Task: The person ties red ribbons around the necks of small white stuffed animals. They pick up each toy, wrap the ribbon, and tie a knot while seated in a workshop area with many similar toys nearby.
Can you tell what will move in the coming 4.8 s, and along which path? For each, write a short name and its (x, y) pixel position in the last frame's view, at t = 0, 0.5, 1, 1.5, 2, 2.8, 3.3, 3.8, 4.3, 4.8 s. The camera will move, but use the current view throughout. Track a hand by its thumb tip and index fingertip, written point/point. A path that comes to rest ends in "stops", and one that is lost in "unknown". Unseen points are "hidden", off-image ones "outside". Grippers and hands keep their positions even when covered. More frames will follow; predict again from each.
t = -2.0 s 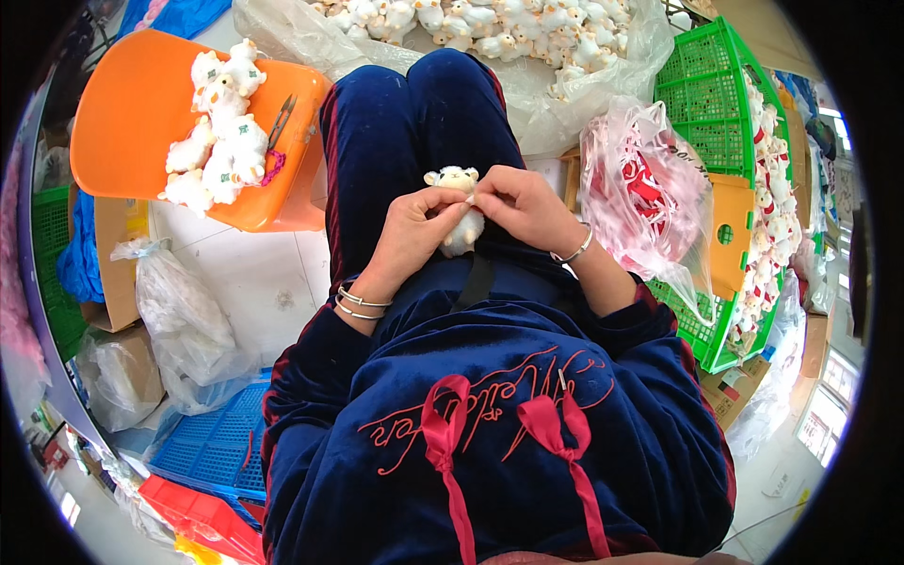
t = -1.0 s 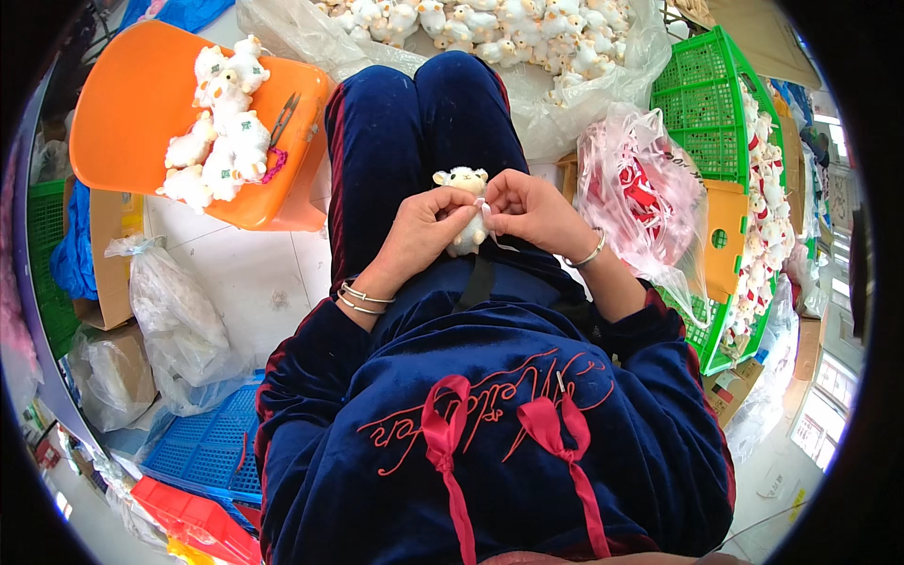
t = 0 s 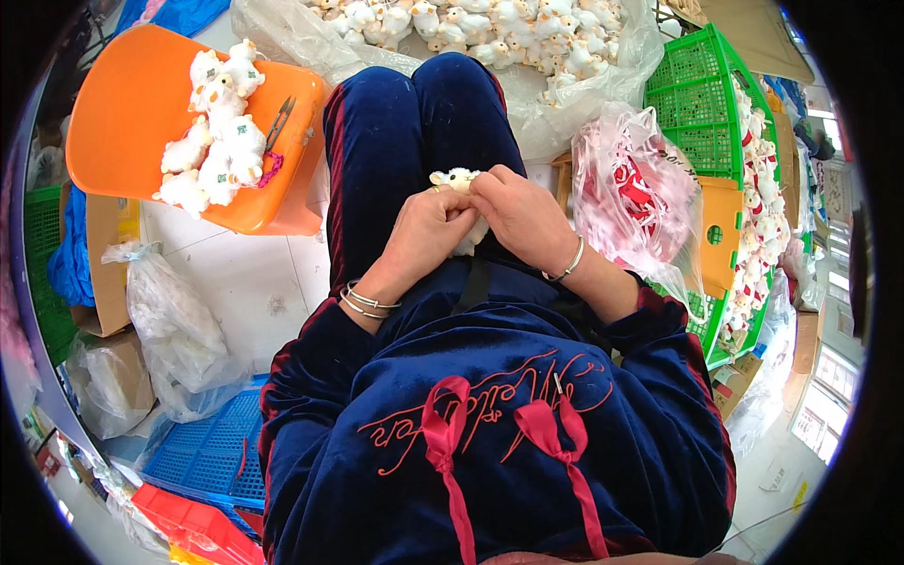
left hand: (475, 212)/(474, 208) (469, 209)/(471, 207) (469, 210)/(468, 209) (470, 210)/(468, 213) (469, 214)/(460, 212) (461, 209)/(463, 207) (463, 208)/(467, 199) (461, 210)/(456, 206) (444, 209)/(441, 217) (464, 209)/(450, 215)
right hand: (476, 198)/(483, 196) (481, 210)/(482, 207) (478, 211)/(476, 207) (484, 217)/(486, 210) (479, 216)/(483, 214) (474, 213)/(481, 208) (473, 211)/(479, 204) (473, 211)/(480, 203) (482, 217)/(487, 212) (490, 192)/(491, 216)

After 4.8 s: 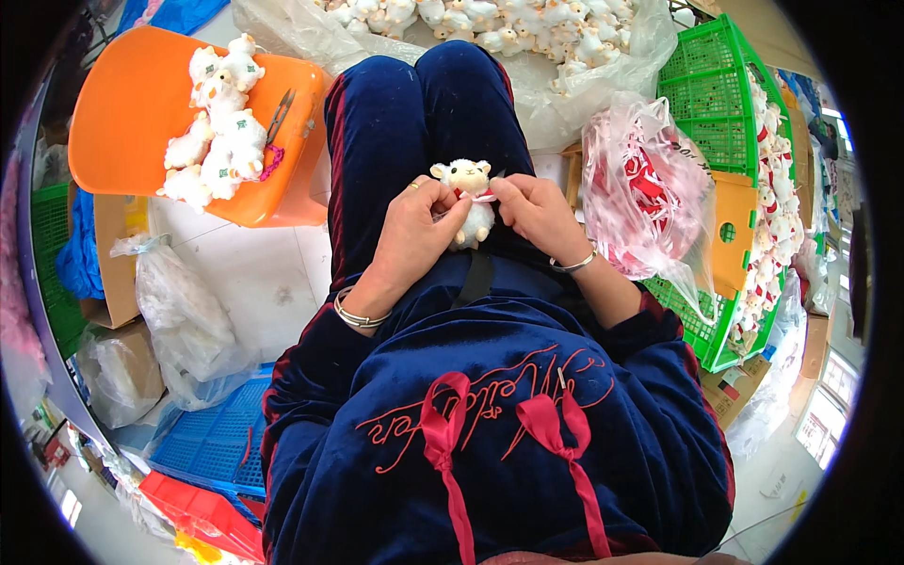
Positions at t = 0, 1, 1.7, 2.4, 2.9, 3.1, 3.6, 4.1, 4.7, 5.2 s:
small white plush animal: (468, 203) (465, 205) (475, 202) (455, 203) (454, 205) (457, 210) (439, 207) stops
red bib with pink ribbon: (473, 198) (472, 202) (482, 202) (456, 200) (453, 202) (455, 215) (439, 206) (448, 199) (444, 209) (445, 207)
left hand: (465, 201)/(451, 208) (464, 208)/(455, 199) (479, 214)/(466, 213) (446, 201)/(436, 198) (455, 222)/(437, 188) (466, 236)/(440, 211) (427, 207)/(427, 196) (442, 200)/(434, 199) (424, 202)/(429, 212) (430, 202)/(430, 215)
right hand: (492, 184)/(494, 208) (480, 210)/(485, 206) (498, 197)/(503, 203) (464, 202)/(474, 209) (473, 204)/(479, 210) (480, 210)/(485, 219) (447, 202)/(450, 205) (452, 197)/(455, 201) (464, 193)/(458, 203) (458, 195)/(461, 208)

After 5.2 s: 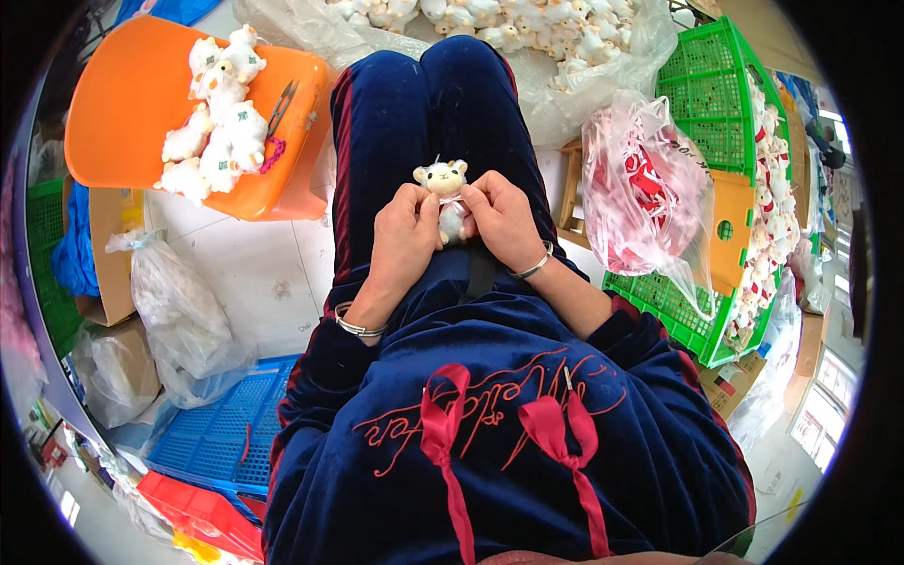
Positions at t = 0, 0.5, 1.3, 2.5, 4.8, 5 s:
small white plush animal: (448, 202) (446, 201) (444, 202) (447, 188) (464, 151) (467, 138)
red bib with pink ribbon: (449, 201) (445, 200) (441, 205) (444, 192) (473, 158) (458, 135)
left hand: (435, 195)/(434, 208) (433, 197)/(429, 209) (398, 190)/(401, 212) (436, 211)/(431, 208) (465, 184)/(454, 151) (483, 184)/(443, 135)
right hand: (463, 189)/(465, 202) (458, 184)/(460, 197) (462, 183)/(457, 199) (438, 222)/(456, 180) (479, 201)/(487, 171) (487, 173)/(497, 144)

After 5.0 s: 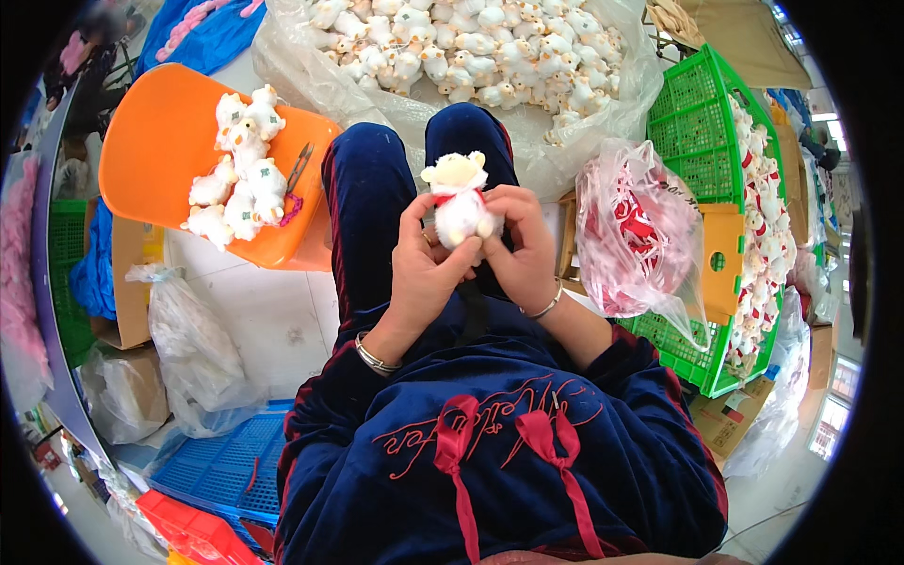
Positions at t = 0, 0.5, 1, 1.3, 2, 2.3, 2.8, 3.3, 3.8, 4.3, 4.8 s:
small white plush animal: (459, 201) (462, 204) (623, 172) hidden hidden hidden hidden hidden hidden hidden hidden
red bib with pink ribbon: (452, 198) (459, 196) (624, 145) hidden hidden hidden hidden hidden hidden hidden hidden
small white plush animal: (264, 182) (264, 182) (264, 182) (256, 184) (200, 191) (151, 208) (277, 220) (452, 263) (447, 271) stops
red bib with pink ribbon: hidden hidden hidden hidden hidden hidden (617, 232) (612, 210) (456, 223) (436, 211) (412, 210)
left hand: (474, 241)/(440, 198) (463, 241)/(452, 207) (401, 212)/(394, 177) (261, 195)/(236, 182) (185, 208)/(168, 208) (129, 240)/(120, 232) (231, 249)/(227, 210) (454, 282)/(455, 251) (461, 244)/(463, 233) (415, 209)/(421, 205) (412, 211)/(421, 206)
right hand: (478, 231)/(484, 205) (476, 247)/(478, 206) (641, 179)/(642, 158) (708, 206)/(705, 194) (620, 233)/(631, 217) (626, 235)/(633, 224) (625, 237)/(626, 237) (631, 212)/(623, 197) (478, 217)/(472, 208) (462, 216)/(454, 207) (451, 219)/(456, 205)

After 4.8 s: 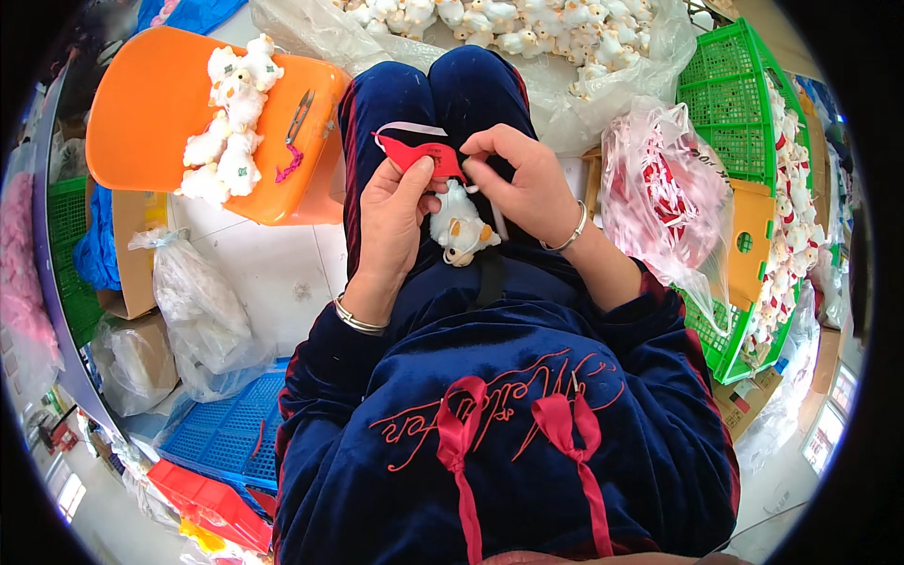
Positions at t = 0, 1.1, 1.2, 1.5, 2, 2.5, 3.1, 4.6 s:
red bib with pink ribbon: (422, 160) (453, 187) (454, 195) (462, 212) (445, 216) (457, 186) (462, 213) (496, 215)
left hand: (423, 160)/(434, 155) (427, 202)/(424, 172) (443, 204)/(445, 168) (453, 202)/(449, 201) (444, 204)/(455, 210) (435, 186)/(436, 187) (445, 237)/(450, 222) (460, 236)/(441, 227)
right hand: (468, 171)/(473, 154) (465, 200)/(465, 208) (464, 203)/(465, 212) (478, 165)/(469, 197) (507, 138)/(498, 148) (480, 169)/(479, 167) (492, 226)/(487, 221) (489, 222)/(490, 217)

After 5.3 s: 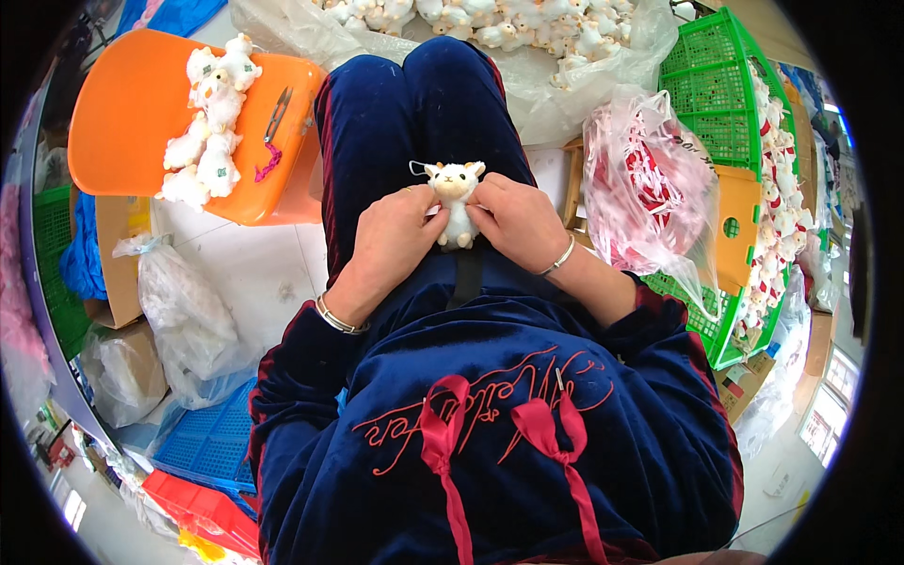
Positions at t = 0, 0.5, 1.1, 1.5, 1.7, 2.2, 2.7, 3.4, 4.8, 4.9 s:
red bib with pink ribbon: (467, 202) (460, 198) (463, 193) (466, 190) (448, 194) (470, 189) (463, 193) (445, 200) (475, 194) (476, 194)
left hand: (442, 211)/(426, 210) (469, 202)/(460, 195) (475, 204)/(474, 191) (462, 197)/(462, 187) (466, 196)/(464, 188) (456, 197)/(454, 184) (455, 199)/(457, 187) (452, 196)/(448, 186) (458, 205)/(457, 197) (458, 207)/(459, 197)
right hand: (471, 209)/(478, 205) (483, 194)/(489, 193) (463, 226)/(472, 217) (467, 139)/(459, 142) (463, 189)/(458, 172) (516, 146)/(509, 140) (476, 197)/(478, 199) (457, 189)/(462, 175) (508, 162)/(518, 174) (487, 153)/(499, 180)

